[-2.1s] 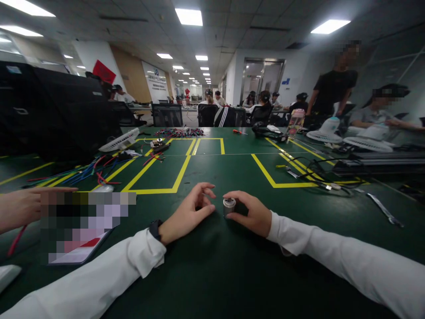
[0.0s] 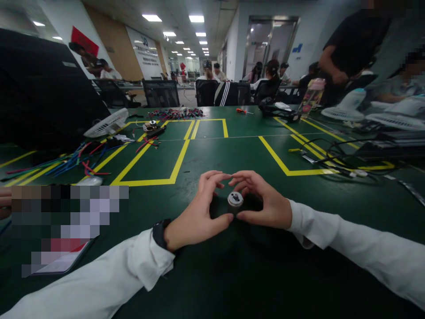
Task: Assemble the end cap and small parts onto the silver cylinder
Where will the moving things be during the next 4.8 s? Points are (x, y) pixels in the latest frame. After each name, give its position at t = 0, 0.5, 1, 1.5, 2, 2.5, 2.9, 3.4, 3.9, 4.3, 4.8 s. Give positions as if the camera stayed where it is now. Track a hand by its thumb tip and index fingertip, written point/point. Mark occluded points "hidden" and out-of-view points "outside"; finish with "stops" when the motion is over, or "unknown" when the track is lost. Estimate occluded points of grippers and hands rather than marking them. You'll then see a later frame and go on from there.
silver metal cylinder: (235, 202) (235, 201) (235, 202) (245, 200) (335, 178) (368, 181) stops
small metal nut: hidden hidden hidden hidden (220, 207) (220, 207) (220, 208) (288, 154) hidden hidden hidden
left hand: (231, 217)/(235, 178) (237, 213)/(236, 180) (222, 181)/(225, 180) (219, 207)/(227, 199) (213, 193)/(220, 188) (212, 191)/(218, 189) (206, 183)/(211, 184) stops
right hand: (240, 216)/(235, 176) (241, 210)/(233, 182) (237, 218)/(232, 197) (247, 215)/(241, 194) (327, 184)/(336, 170) (351, 177)/(369, 157) (227, 212)/(223, 205) (292, 163)/(292, 159) unknown

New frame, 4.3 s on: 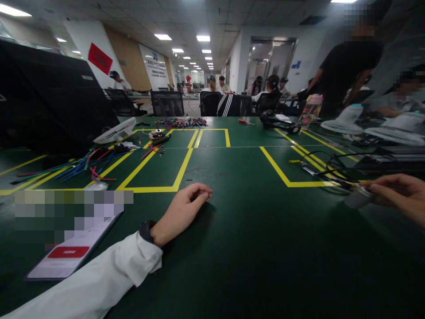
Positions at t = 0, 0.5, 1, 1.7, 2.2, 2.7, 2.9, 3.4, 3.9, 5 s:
silver metal cylinder: (359, 196) (359, 196) (359, 196) (359, 196) (359, 196) (341, 189) (333, 186) (243, 205) (241, 207) (249, 192)
left hand: (208, 193)/(213, 193) (209, 195)/(214, 195) (207, 191)/(209, 190) (180, 199)/(171, 224) (184, 207)/(183, 216) (182, 199)/(181, 183) (188, 197)/(189, 185) (238, 218)/(238, 189) (240, 207)/(243, 201) (223, 188)/(224, 194)
right hand: (368, 188)/(371, 186) (368, 186)/(362, 181) (288, 210)/(289, 198) (296, 212)/(303, 225) unknown

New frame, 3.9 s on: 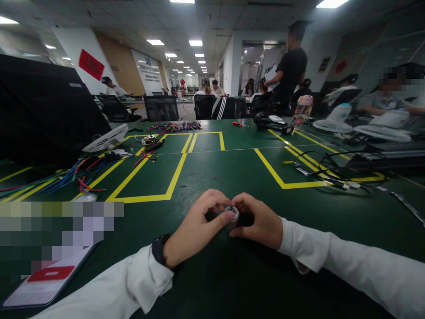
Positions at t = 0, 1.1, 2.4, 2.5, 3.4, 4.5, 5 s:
silver metal cylinder: (231, 216) (238, 201) hidden hidden (356, 199) stops
left hand: (233, 215)/(235, 208) (215, 196)/(216, 201) (221, 214)/(231, 207) (222, 215)/(232, 206) (213, 204)/(219, 192) (213, 206)/(221, 195) (215, 206)/(221, 196)
right hand: (233, 240)/(231, 209) (244, 208)/(234, 189) unknown

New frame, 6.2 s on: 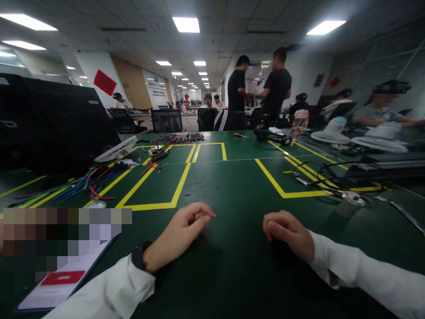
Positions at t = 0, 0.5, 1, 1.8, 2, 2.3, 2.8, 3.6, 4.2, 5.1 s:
silver metal cylinder: (350, 204) (350, 204) (350, 204) (280, 199) (243, 207) (227, 218) (228, 219) (234, 201) (232, 221) (235, 209)
left hand: (211, 217)/(214, 218) (193, 213)/(187, 240) (193, 213)/(184, 246) (206, 210)/(204, 234) (221, 213)/(222, 220) (226, 223)/(227, 209) (230, 226)/(230, 213) (225, 205)/(229, 196) (213, 199)/(239, 204) (217, 200)/(233, 188)
right hand: (265, 223)/(271, 240) (284, 232)/(286, 253) (320, 204)/(326, 185) (285, 202)/(279, 182) (243, 215)/(239, 187) (229, 236)/(222, 203) (235, 240)/(228, 217) (238, 211)/(242, 194) (238, 231)/(236, 212) (232, 222)/(233, 202)

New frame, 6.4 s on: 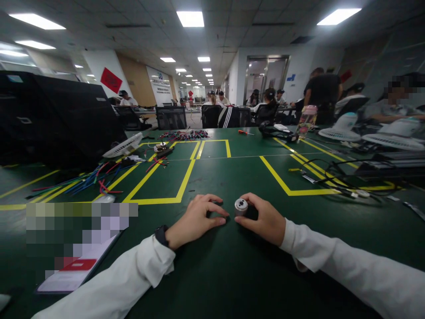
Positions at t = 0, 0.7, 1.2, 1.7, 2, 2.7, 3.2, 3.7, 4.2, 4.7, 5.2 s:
silver metal cylinder: (241, 208) (355, 201) (369, 205) (369, 205) (369, 205) (369, 205) (369, 205) (369, 205) (369, 205) (369, 205) (347, 198)
small metal nut: hidden (225, 218) (225, 218) (225, 218) (249, 201) hidden hidden hidden hidden hidden hidden
left hand: (225, 222)/(229, 215) (211, 193)/(215, 198) (211, 192)/(214, 198) (200, 189)/(204, 192) (201, 189)/(205, 193) (202, 189)/(205, 193) (202, 190)/(205, 192) (190, 186)/(197, 185) (196, 198)/(201, 214) (195, 207)/(193, 231) (204, 205)/(203, 224)
right hand: (239, 220)/(239, 205) (349, 205)/(356, 196) (361, 196)/(377, 177) (227, 223)/(223, 214) (252, 203)/(251, 201) (377, 197)/(384, 196) (377, 195)/(383, 195) unknown

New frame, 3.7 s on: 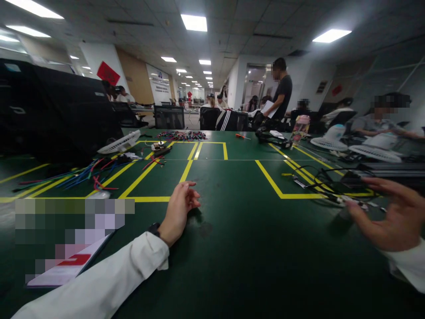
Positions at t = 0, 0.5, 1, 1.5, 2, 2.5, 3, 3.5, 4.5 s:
silver metal cylinder: (349, 209) (349, 209) (349, 209) (331, 201) (236, 205) (239, 204) (235, 209) (232, 200) (231, 206)
left hand: (189, 185)/(195, 185) (195, 196)/(198, 212) (193, 205)/(190, 229) (202, 204)/(200, 222) (230, 228)/(228, 191) (232, 223)/(233, 199) (231, 219)/(234, 203) (229, 213)/(227, 201) (232, 224)/(226, 209)

